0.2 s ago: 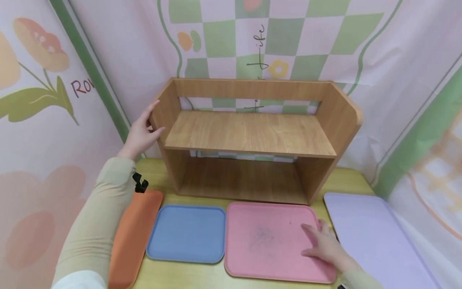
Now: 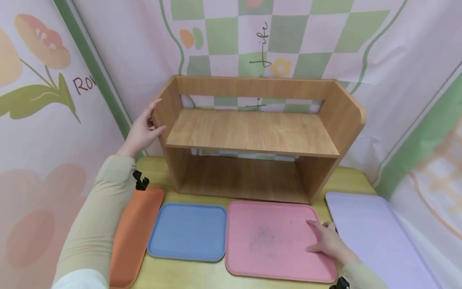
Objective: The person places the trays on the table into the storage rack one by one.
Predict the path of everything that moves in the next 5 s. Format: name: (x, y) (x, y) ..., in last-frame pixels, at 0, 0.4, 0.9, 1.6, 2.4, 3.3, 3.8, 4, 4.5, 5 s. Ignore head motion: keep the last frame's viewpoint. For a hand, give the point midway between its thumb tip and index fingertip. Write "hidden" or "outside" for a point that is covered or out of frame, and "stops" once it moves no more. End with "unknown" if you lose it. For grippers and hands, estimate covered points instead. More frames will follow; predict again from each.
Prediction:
pink tray: (277, 239) (280, 239) (287, 238) (289, 233) (273, 185) (257, 149) (242, 143) (240, 143) (238, 144) (219, 139)
right hand: (317, 235) (324, 230) (336, 226) (345, 219) (342, 180) (313, 157) (288, 162) (287, 162) (297, 154) (266, 159)

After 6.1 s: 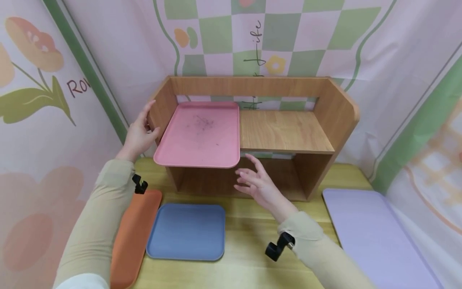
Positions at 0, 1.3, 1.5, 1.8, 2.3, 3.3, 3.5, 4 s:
lavender tray: (375, 239) (375, 239) (375, 239) (375, 239) (364, 233) (353, 229) (352, 229) hidden
right hand: (252, 163) (360, 218) unknown

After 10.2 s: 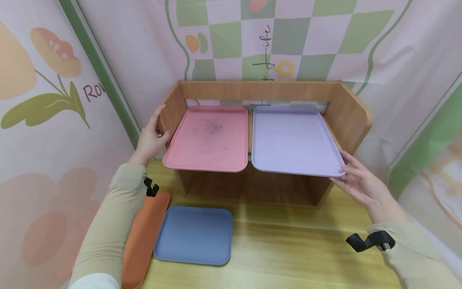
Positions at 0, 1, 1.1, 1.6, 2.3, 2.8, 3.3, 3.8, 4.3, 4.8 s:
small blue tray: (195, 234) (195, 234) (195, 234) (195, 234) (195, 235) (209, 237) (224, 228) (246, 205) (243, 200) (236, 198)
right hand: (350, 159) (306, 215) (298, 221) (257, 229) (238, 229) (250, 228) (267, 224) (283, 214) (274, 216) (266, 215)

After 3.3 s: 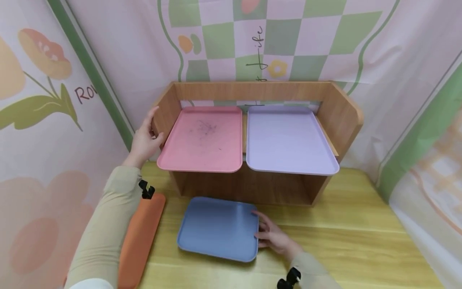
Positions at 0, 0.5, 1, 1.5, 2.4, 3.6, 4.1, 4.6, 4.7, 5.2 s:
small blue tray: (219, 228) (241, 205) (238, 200) (231, 198) (223, 196) (206, 188) stops
right hand: (263, 223) (279, 213) (270, 216) (261, 215) (258, 212) (245, 210) (279, 204) (366, 129) (364, 125) (356, 122)

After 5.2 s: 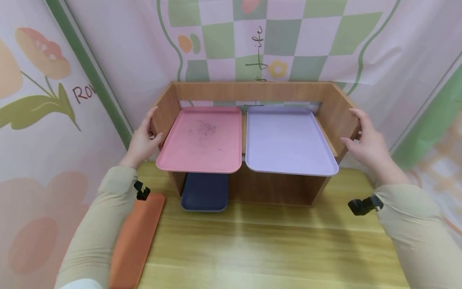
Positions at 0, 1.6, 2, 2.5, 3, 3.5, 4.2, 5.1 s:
orange tray: (131, 238) (130, 237) (141, 232) (142, 232) (144, 231) (146, 229) (133, 228) (234, 227)
left hand: (169, 120) (126, 239) (139, 233) unknown

